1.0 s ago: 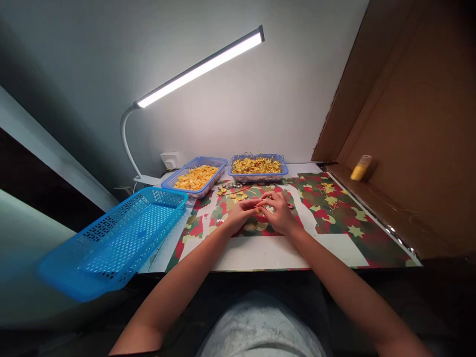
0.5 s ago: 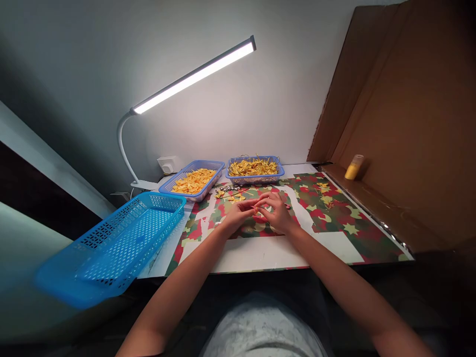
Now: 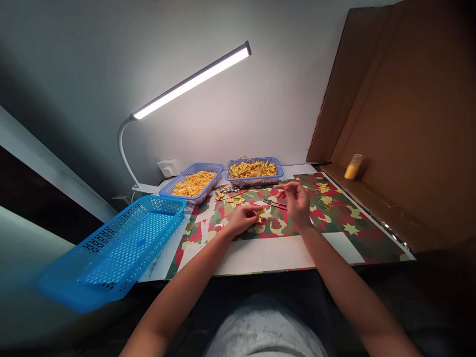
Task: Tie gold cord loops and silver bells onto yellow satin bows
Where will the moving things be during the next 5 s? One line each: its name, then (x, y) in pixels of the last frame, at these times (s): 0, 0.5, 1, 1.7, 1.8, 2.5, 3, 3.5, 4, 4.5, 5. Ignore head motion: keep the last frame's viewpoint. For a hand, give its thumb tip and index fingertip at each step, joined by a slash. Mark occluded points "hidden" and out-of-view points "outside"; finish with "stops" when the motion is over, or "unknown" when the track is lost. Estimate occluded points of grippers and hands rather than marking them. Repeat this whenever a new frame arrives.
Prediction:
yellow satin bow: (259, 218) (248, 209) (249, 213) (249, 213) (249, 213) hidden hidden (255, 212) (258, 206) stops
thin gold cord: (271, 201) (262, 203) (267, 203) (262, 205) (262, 205) (262, 204) (264, 204) (265, 204) hidden hidden hidden
small silver bell: hidden hidden hidden hidden (237, 192) (261, 202) (262, 211) (263, 221) stops
left hand: (262, 217)/(265, 208) (246, 213)/(253, 206) (234, 201)/(233, 198) (238, 189)/(237, 185) (241, 189)/(240, 186) (262, 203)/(262, 201) (260, 200)/(260, 203) (251, 216)/(250, 215) (259, 208)/(257, 205) (257, 203)/(256, 202) (260, 206)/(255, 207)
right hand: (286, 188)/(283, 190) (277, 191)/(276, 192) (270, 196)/(271, 197) (263, 204)/(264, 206) (262, 204)/(264, 207) (262, 203)/(264, 208) (259, 205)/(258, 206) (271, 194)/(266, 198) (262, 203)/(259, 207) (265, 200)/(260, 203) (265, 206)/(271, 216)

